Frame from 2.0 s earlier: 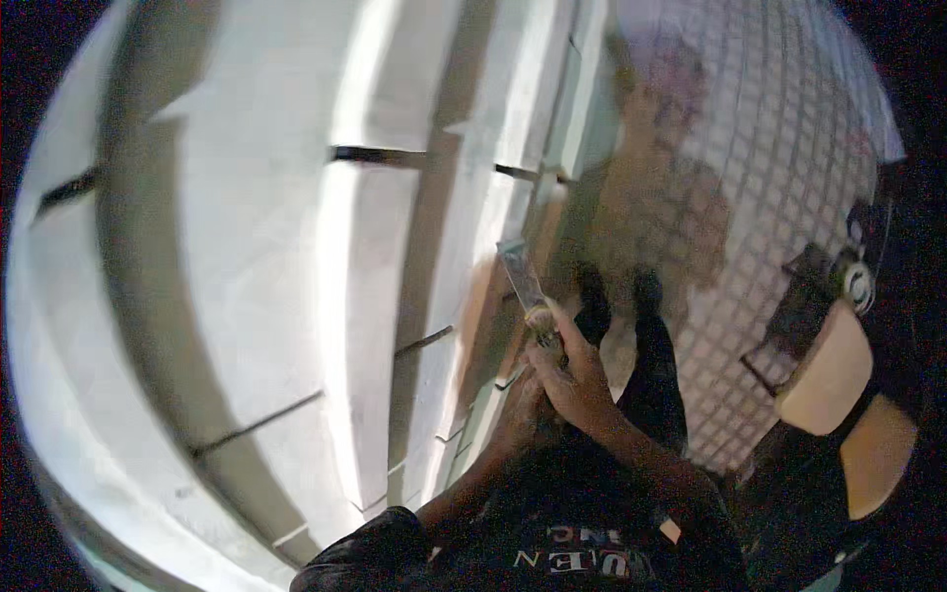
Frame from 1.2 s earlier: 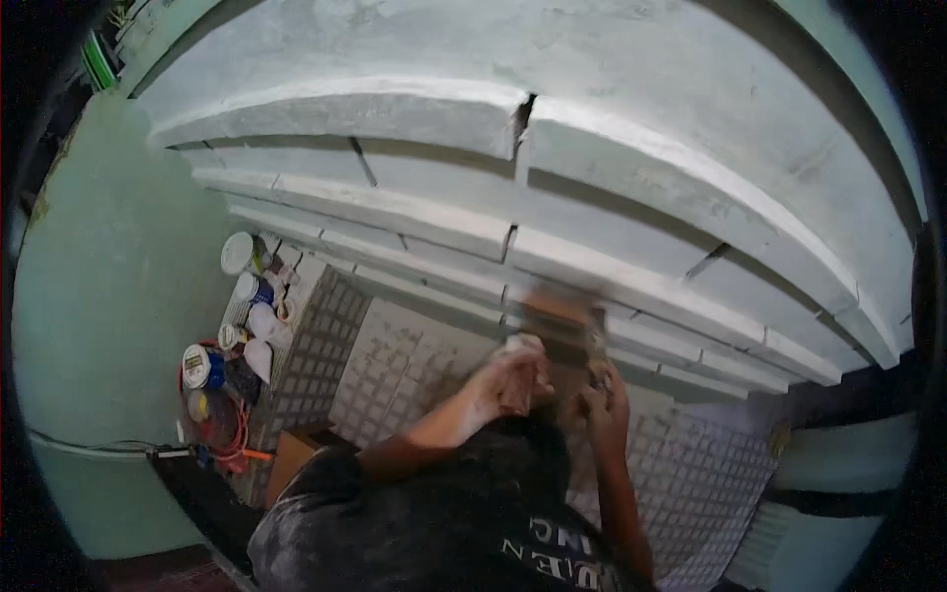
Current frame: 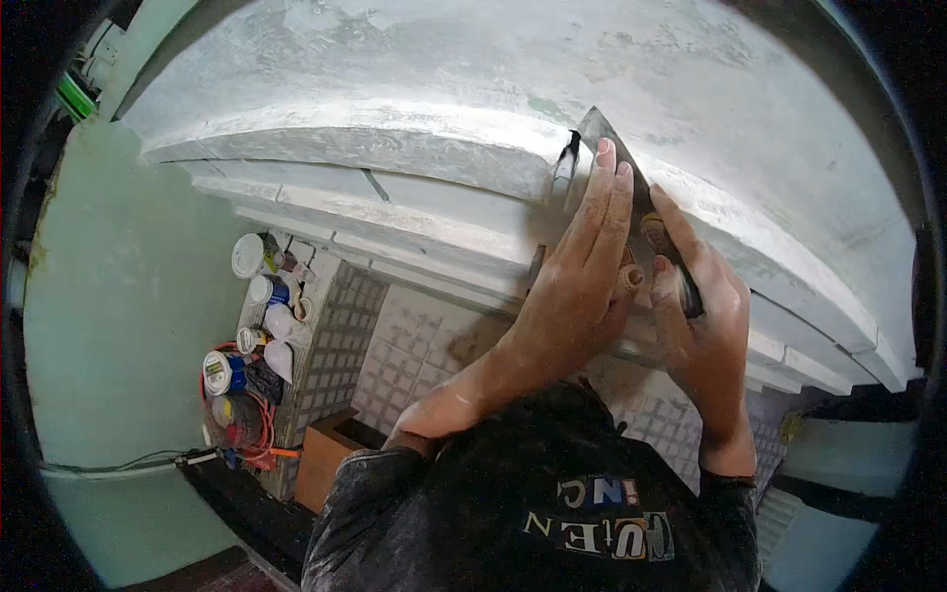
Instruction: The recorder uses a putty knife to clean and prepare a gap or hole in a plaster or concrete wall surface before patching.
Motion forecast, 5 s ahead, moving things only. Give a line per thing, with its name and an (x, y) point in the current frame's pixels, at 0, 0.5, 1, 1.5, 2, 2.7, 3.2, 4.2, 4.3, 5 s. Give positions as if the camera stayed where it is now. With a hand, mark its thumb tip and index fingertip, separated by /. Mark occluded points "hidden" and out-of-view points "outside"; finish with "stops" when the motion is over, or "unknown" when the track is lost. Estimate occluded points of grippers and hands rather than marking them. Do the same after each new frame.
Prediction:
putty knife with yellow-collared dark handle: (648, 219) (625, 195) (626, 187) (558, 204) (555, 191) (546, 184) (594, 235) (616, 230) (617, 203) (607, 206)
rolled piece of sandpaper: (630, 277) (607, 250) (573, 190) (493, 237) (500, 231) (512, 222) (527, 237) (558, 268) hidden hidden
left hand: (630, 264)/(617, 165) (601, 241)/(601, 126) (583, 178)/(595, 142) (542, 205)/(545, 185) (554, 199)/(554, 178) (549, 196)/(546, 165) (584, 239)/(596, 210) (599, 220)/(607, 200) (599, 210)/(606, 190) (591, 214)/(597, 191)
right hand: (668, 269)/(661, 197) (641, 267)/(644, 186) (654, 269)/(679, 225) (543, 439)/(540, 349) (587, 314)/(560, 326) (587, 290)/(548, 312) (547, 420)/(559, 385) (632, 386)/(617, 365) (657, 328)/(632, 324) (644, 344)/(617, 336)

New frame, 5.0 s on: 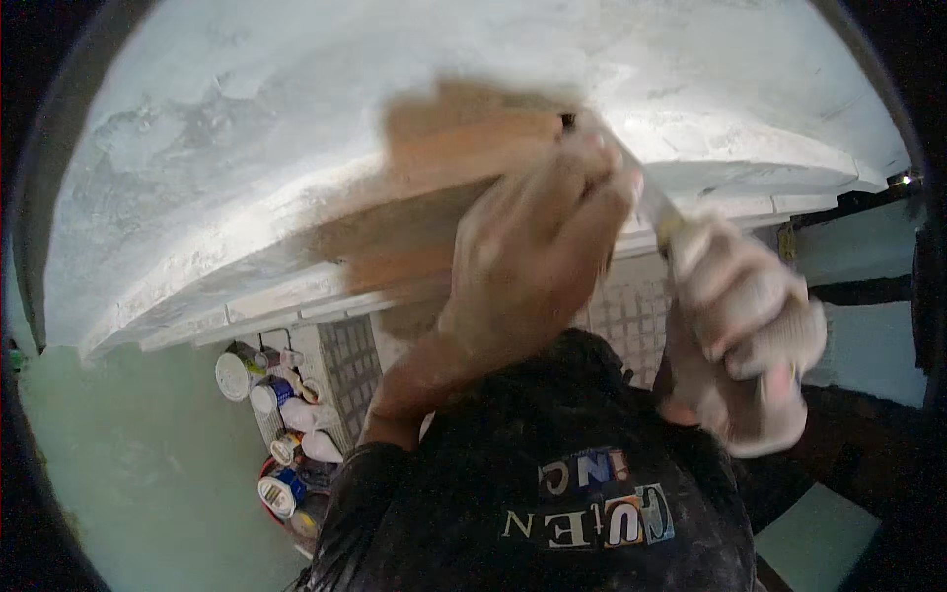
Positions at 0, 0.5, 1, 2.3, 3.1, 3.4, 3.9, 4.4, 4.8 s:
putty knife with yellow-collared dark handle: (664, 221) (678, 217) (680, 225) (682, 265) (713, 250) (721, 210) (735, 205) (774, 204) (758, 155)
rolled piece of sandpaper: hidden hidden hidden (493, 276) (437, 250) (435, 245) (431, 246) (467, 221) (585, 251)
left hand: (614, 210)/(619, 187) (619, 206)/(626, 181) (631, 200)/(637, 176) (533, 196)/(535, 173) (446, 204)/(473, 169) (443, 202)/(469, 166) (440, 201)/(458, 170) (473, 177)/(498, 142) (570, 201)/(616, 127)
right hand: (786, 401)/(745, 382) (804, 389)/(762, 376) (798, 405)/(756, 394) (774, 435)/(744, 411) (808, 390)/(769, 378) (834, 357)/(780, 333) (819, 364)/(796, 326) (844, 354)/(815, 329) (854, 228)/(838, 231)

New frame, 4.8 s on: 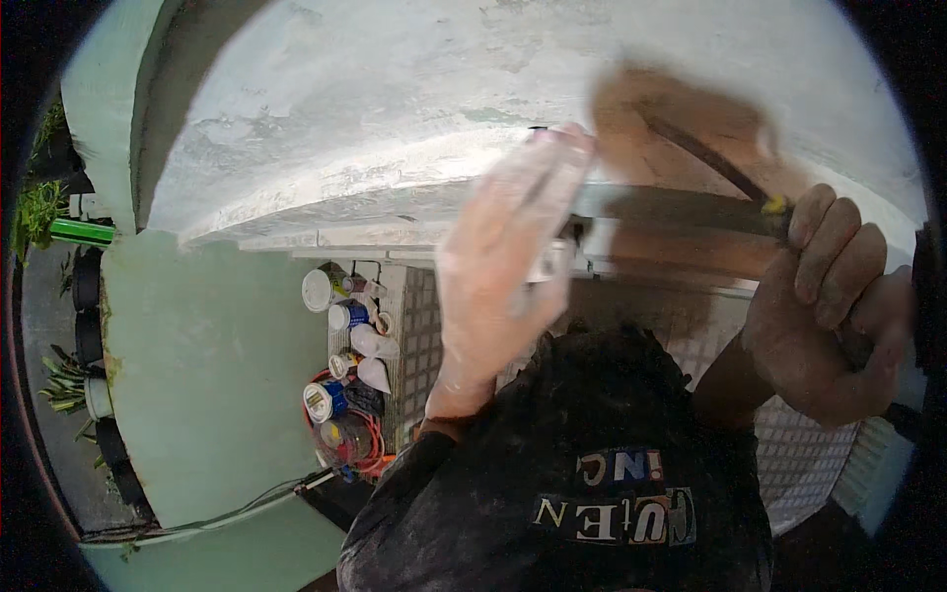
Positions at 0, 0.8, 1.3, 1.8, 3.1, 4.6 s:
putty knife with yellow-collared dark handle: (768, 203) (763, 208) (714, 178) (652, 149) (706, 119) (630, 215)
rolled piece of sandpaper: (542, 269) (541, 308) (466, 254) (470, 245) stops
left hand: (556, 218)/(588, 151) (563, 261)/(614, 204) (502, 234)/(543, 192) (511, 229)/(542, 213) (515, 222)/(529, 226) (516, 225)/(527, 225)
right hand: (881, 347)/(861, 343) (840, 362)/(835, 355) (872, 389)/(836, 403) (827, 215)/(784, 224) (859, 150)/(843, 208) (732, 413)/(728, 375)

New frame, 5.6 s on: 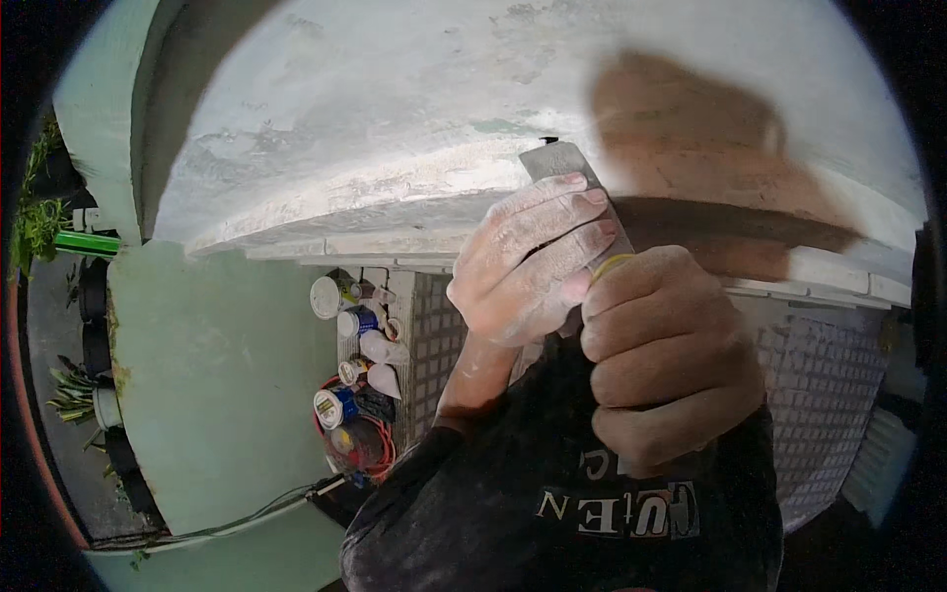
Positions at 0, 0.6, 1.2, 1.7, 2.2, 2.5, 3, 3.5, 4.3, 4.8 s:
putty knife with yellow-collared dark handle: (613, 258) (618, 308) (629, 334) (622, 308) (628, 260) (636, 260) (675, 275) (677, 311) (702, 265) (717, 233)
left hand: (617, 276)/(604, 228) (610, 292)/(610, 268) (605, 314)/(621, 279) (604, 291)/(617, 253) (607, 268)/(629, 220) (597, 280)/(626, 235) (634, 285)/(666, 244) (630, 301)/(660, 251) (666, 278)/(676, 217) (683, 269)/(685, 218)
right hand: (593, 458)/(612, 417) (588, 480)/(613, 448) (577, 500)/(600, 466) (545, 483)/(580, 458) (546, 467)/(572, 432) (541, 465)/(568, 434) (588, 524)/(608, 458) (602, 533)/(620, 472) (712, 542)/(716, 481) (758, 495)/(758, 438)

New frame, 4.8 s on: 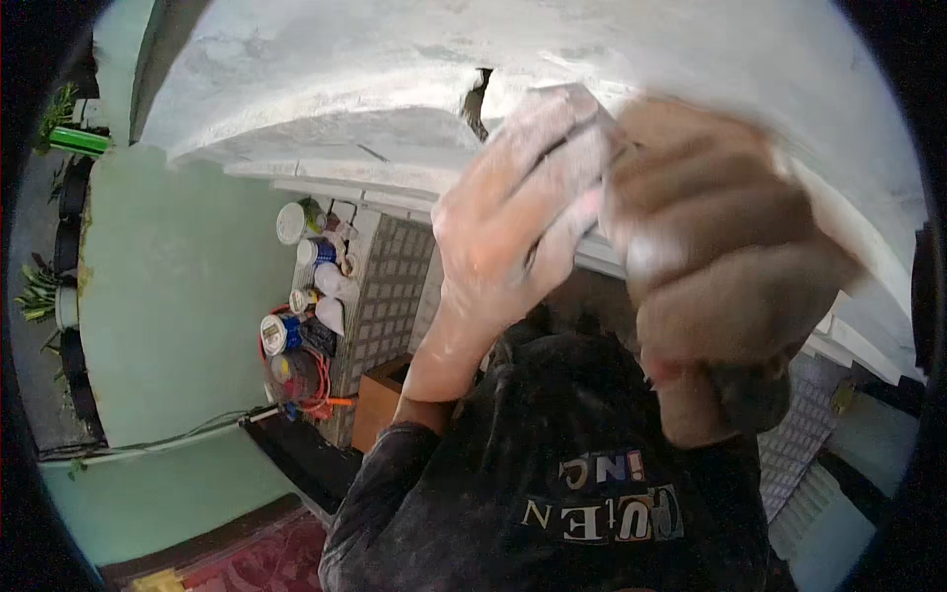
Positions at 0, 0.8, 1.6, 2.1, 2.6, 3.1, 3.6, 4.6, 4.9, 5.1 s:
putty knife with yellow-collared dark handle: (621, 145) (604, 189) (726, 329) (682, 305) (699, 299) (728, 299) (807, 322) (743, 287) (610, 266) (587, 254)
rolled piece of sandpaper: hidden hidden hidden hidden (477, 203) (490, 208) (502, 213) (522, 257) (546, 280) (537, 280)
left hand: (603, 206)/(608, 151) (595, 205)/(585, 140) (555, 168)/(599, 93) (491, 177)/(526, 109) (506, 174)/(542, 121) (565, 206)/(626, 164) (505, 178)/(543, 115) (528, 208)/(527, 193) (541, 219)/(541, 204) (532, 206)/(533, 213)
right hand: (637, 453)/(648, 381) (599, 378)/(609, 372) (644, 529)/(664, 500) (626, 509)/(654, 468) (668, 489)/(679, 449) (718, 463)/(727, 426) (831, 483)/(828, 459) (775, 402)/(775, 330) (659, 346)/(648, 278) (612, 312)/(609, 257)

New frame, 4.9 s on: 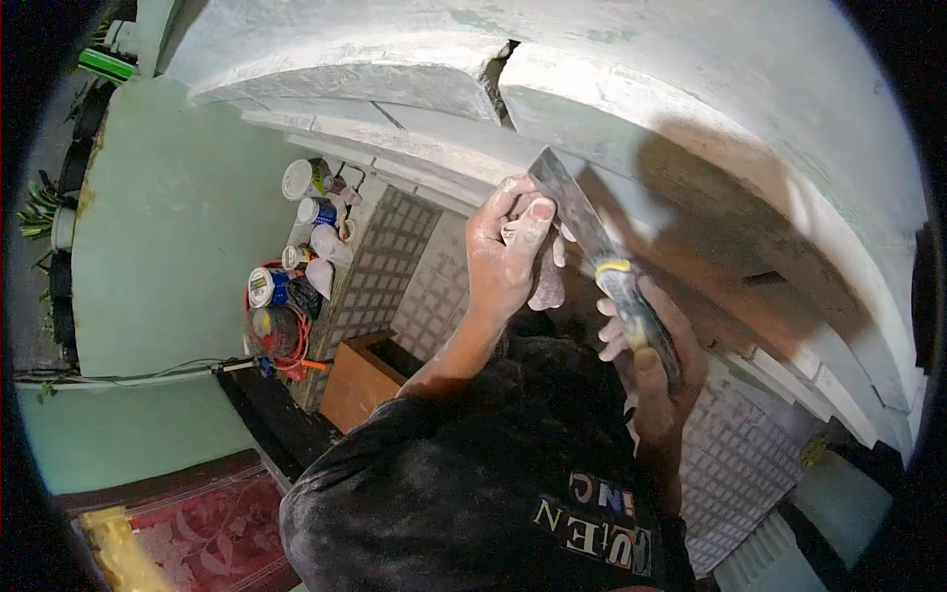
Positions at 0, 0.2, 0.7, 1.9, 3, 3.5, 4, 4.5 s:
putty knife with yellow-collared dark handle: (610, 260) (588, 247) (578, 238) (529, 229) (520, 203) (509, 181) (524, 185) (525, 178)
rolled piece of sandpaper: (542, 263) (533, 261) (490, 201) (485, 211) (454, 174) (456, 186) stops
left hand: (548, 200)/(551, 187) (541, 186)/(541, 195) (526, 180)/(525, 162) (517, 207)/(544, 179) (487, 193)/(533, 142) (470, 218)/(539, 148) (485, 220)/(540, 149) (468, 212)/(547, 141)
right hand: (645, 351)/(645, 282) (603, 309)/(610, 255) (570, 270)/(587, 231) (519, 207)/(578, 171) (519, 188)/(582, 171) (505, 173)/(568, 156) (512, 173)/(583, 163) (515, 175)/(581, 150)

